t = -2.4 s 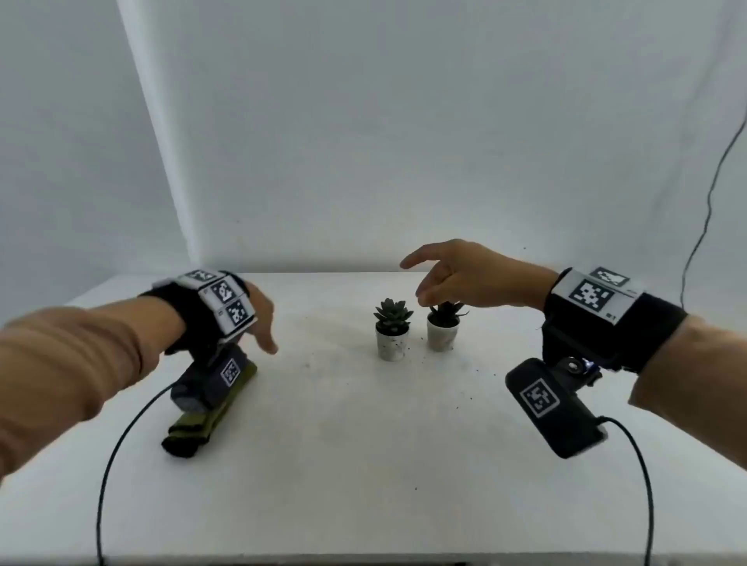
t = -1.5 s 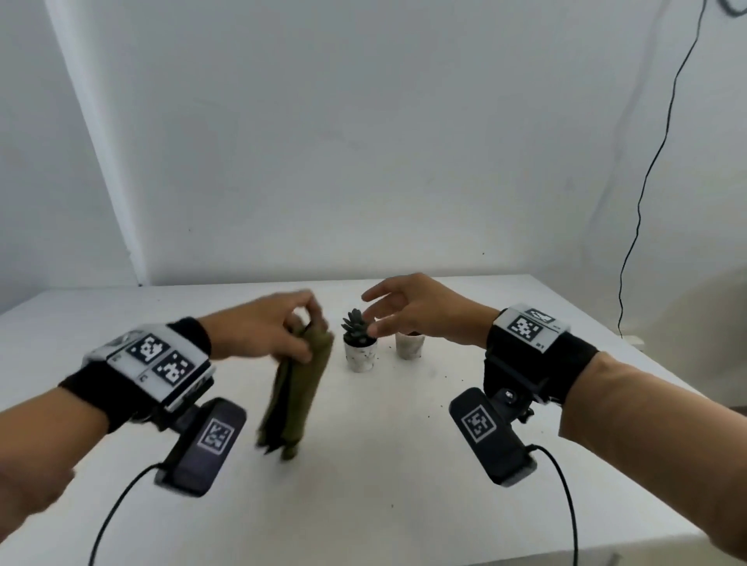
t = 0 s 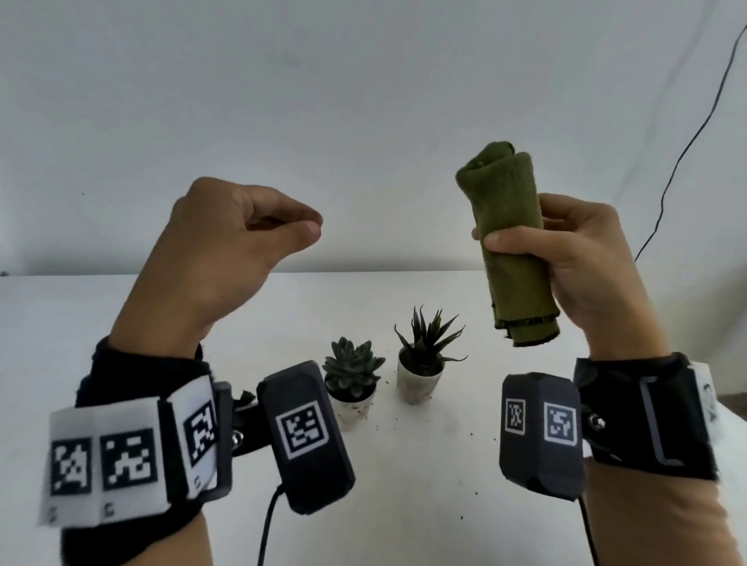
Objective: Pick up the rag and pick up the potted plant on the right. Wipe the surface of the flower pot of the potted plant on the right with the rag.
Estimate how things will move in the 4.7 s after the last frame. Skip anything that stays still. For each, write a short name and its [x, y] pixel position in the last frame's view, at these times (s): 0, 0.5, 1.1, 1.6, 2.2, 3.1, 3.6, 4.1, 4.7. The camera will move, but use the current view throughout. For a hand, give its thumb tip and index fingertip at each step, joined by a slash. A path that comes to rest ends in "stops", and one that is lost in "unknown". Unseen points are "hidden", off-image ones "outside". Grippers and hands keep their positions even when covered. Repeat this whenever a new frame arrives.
olive green rag: [511, 243] [539, 287] [470, 325] [500, 307] [588, 259] [545, 264] [545, 306] [514, 308] [494, 296]
spiky succulent in white pot: [420, 366] [420, 366] [420, 366] [431, 344] [431, 286] [374, 250] [334, 230] [351, 234] [363, 238]
left hand: [320, 223]/[325, 215] [372, 260]/[371, 253] [355, 250]/[346, 219] [420, 288]/[399, 199] [502, 341]/[462, 132] [402, 223]/[361, 153] [335, 196]/[305, 178] [355, 195]/[324, 186] [366, 207]/[340, 190]
right hand: [486, 241]/[490, 226] [480, 287]/[514, 280] [414, 342]/[426, 311] [446, 311]/[448, 291] [473, 261]/[492, 244] [455, 235]/[469, 211] [441, 213]/[446, 215] [413, 230]/[427, 196] [429, 225]/[424, 194]

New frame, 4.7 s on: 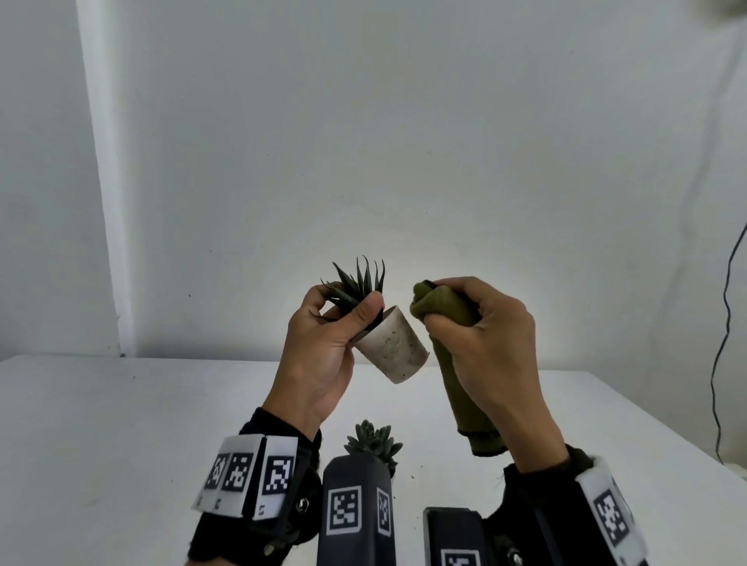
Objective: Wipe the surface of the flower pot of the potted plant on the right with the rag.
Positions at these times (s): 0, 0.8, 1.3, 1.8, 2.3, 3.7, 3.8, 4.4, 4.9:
olive green rag: [460, 369] [453, 373] [447, 378] [470, 364] [459, 377] [473, 391] [464, 386] [464, 382] [452, 381]
spiky succulent in white pot: [378, 327] [379, 330] [369, 323] [362, 316] [349, 318] [366, 323] stops
left hand: [377, 302]/[361, 291] [378, 292]/[364, 285] [369, 284]/[357, 279] [363, 280]/[355, 272] [348, 278]/[348, 273] [363, 284]/[369, 284] [365, 284]/[371, 285] [361, 285]/[366, 284] [367, 287]/[364, 284]
right hand: [429, 317]/[420, 293] [414, 326]/[399, 300] [412, 326]/[399, 301] [429, 316]/[432, 284] [414, 330]/[404, 303] [415, 344]/[408, 316] [409, 341]/[398, 313] [408, 335]/[401, 306] [418, 326]/[412, 306]

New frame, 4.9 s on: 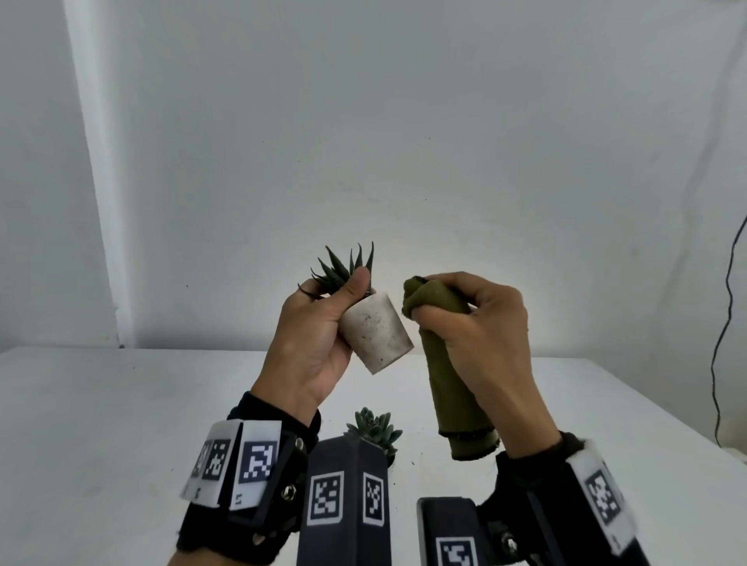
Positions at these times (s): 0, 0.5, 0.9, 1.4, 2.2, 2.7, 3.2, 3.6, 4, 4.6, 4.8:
olive green rag: [451, 368] [451, 370] [467, 359] [436, 358] [466, 383] [464, 383] [438, 394] [442, 384] [451, 378] [483, 366] [465, 361]
spiky succulent in white pot: [363, 313] [366, 310] [355, 305] [365, 313] [359, 315] [360, 313] [342, 323] [357, 321] [338, 312] [348, 307] [355, 307]
left hand: [363, 273]/[361, 270] [367, 266]/[372, 267] [343, 264]/[354, 262] [361, 268]/[364, 256] [361, 277]/[362, 278] [363, 274]/[362, 277] [343, 286]/[340, 293] [355, 281]/[349, 285] [337, 276]/[330, 283] [355, 276]/[304, 247] [360, 290]/[341, 254]
right hand: [416, 312]/[410, 292] [412, 314]/[405, 295] [418, 305]/[419, 277] [399, 307]/[387, 274] [414, 343]/[397, 321] [415, 339]/[401, 320] [387, 348]/[370, 324] [403, 329]/[390, 311] [409, 315]/[411, 302] [496, 292]/[467, 289] [455, 294]/[447, 292]

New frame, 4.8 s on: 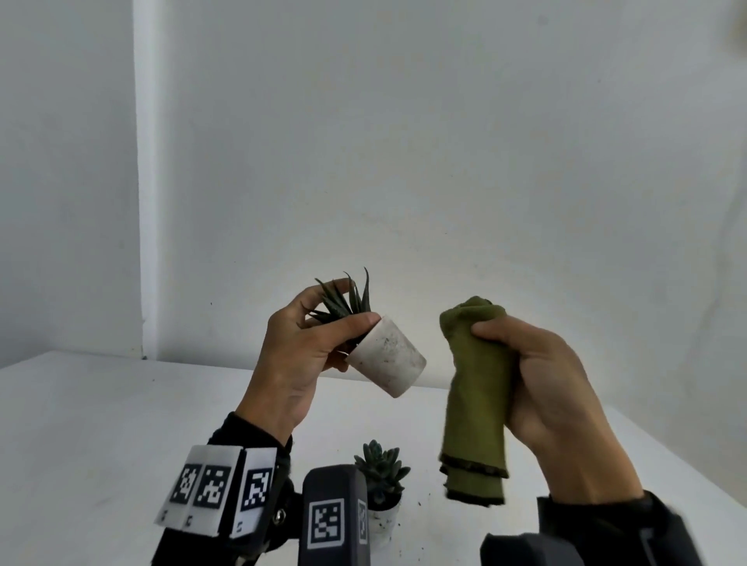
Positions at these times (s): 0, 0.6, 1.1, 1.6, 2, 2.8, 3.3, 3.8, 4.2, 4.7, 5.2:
olive green rag: [477, 400] [491, 398] [472, 393] [477, 405] [452, 379] [461, 404] [466, 404] [448, 407] [499, 383] [463, 407] [443, 391]
spiky succulent in white pot: [370, 338] [374, 334] [388, 342] [390, 336] [391, 335] [383, 337] [376, 327] [389, 331] [381, 326] [382, 339] [377, 342]
left hand: [376, 322]/[360, 286] [367, 325]/[359, 297] [400, 349]/[382, 299] [388, 334]/[379, 298] [393, 330]/[378, 300] [392, 318]/[370, 308] [380, 304]/[359, 302] [400, 312]/[372, 306] [384, 306]/[365, 305] [384, 315]/[370, 313] [384, 315]/[373, 312]
right hand: [470, 332]/[461, 329] [480, 326]/[486, 321] [435, 318]/[441, 301] [444, 333]/[438, 319] [422, 323]/[416, 297] [441, 328]/[426, 312] [432, 318]/[431, 305] [425, 324]/[416, 310] [470, 306]/[475, 285] [422, 345]/[405, 327] [405, 344]/[390, 311]

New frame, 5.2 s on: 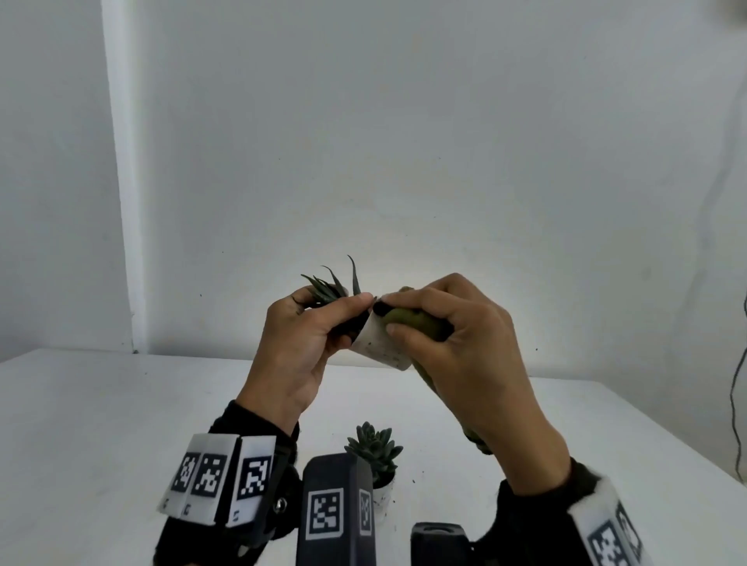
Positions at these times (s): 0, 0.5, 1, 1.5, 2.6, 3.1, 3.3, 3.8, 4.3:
olive green rag: [431, 371] [489, 367] [444, 380] [468, 373] [456, 374] [477, 357] [449, 369] [483, 350] [463, 364]
spiky succulent in white pot: [365, 326] [326, 305] [373, 318] [389, 315] [386, 312] [385, 308] [388, 313] [374, 298] [391, 314]
left hand: [372, 298]/[360, 296] [321, 279]/[313, 279] [377, 300]/[359, 289] [384, 310]/[367, 295] [378, 305]/[349, 301] [379, 299]/[349, 297] [384, 305]/[352, 297] [382, 320]/[342, 282] [391, 334]/[364, 297]
right hand: [393, 326]/[377, 294] [440, 304]/[437, 276] [410, 317]/[394, 293] [432, 307]/[424, 282] [434, 305]/[426, 279] [453, 290]/[457, 263] [426, 308]/[420, 280] [459, 283]/[485, 254] [440, 302]/[445, 276]

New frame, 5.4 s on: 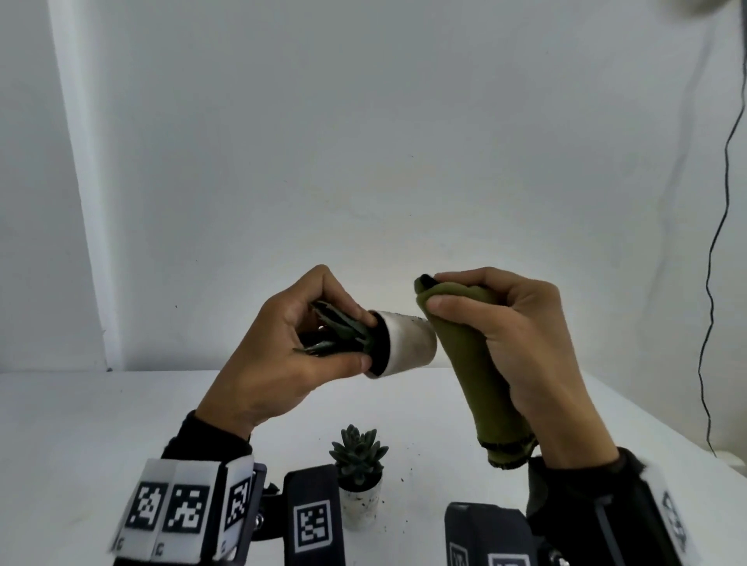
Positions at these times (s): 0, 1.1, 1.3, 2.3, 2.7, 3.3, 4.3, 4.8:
olive green rag: [479, 370] [478, 364] [464, 361] [439, 340] [435, 369] [439, 384] [459, 357] [451, 360]
spiky succulent in white pot: [381, 342] [357, 330] [366, 325] [357, 319] [322, 299] [352, 328] [327, 303] [333, 298]
left hand: [370, 364]/[357, 324] [352, 353]/[334, 307] [353, 341]/[338, 305] [346, 325]/[326, 300] [317, 302]/[287, 284] [363, 331]/[327, 305] [311, 293]/[279, 268] [331, 325]/[312, 280]
right hand: [430, 301]/[435, 284] [479, 292]/[463, 278] [437, 299]/[441, 277] [409, 309]/[410, 285] [395, 328]/[394, 306] [395, 346]/[389, 325] [422, 315]/[428, 273] [414, 315]/[420, 275]

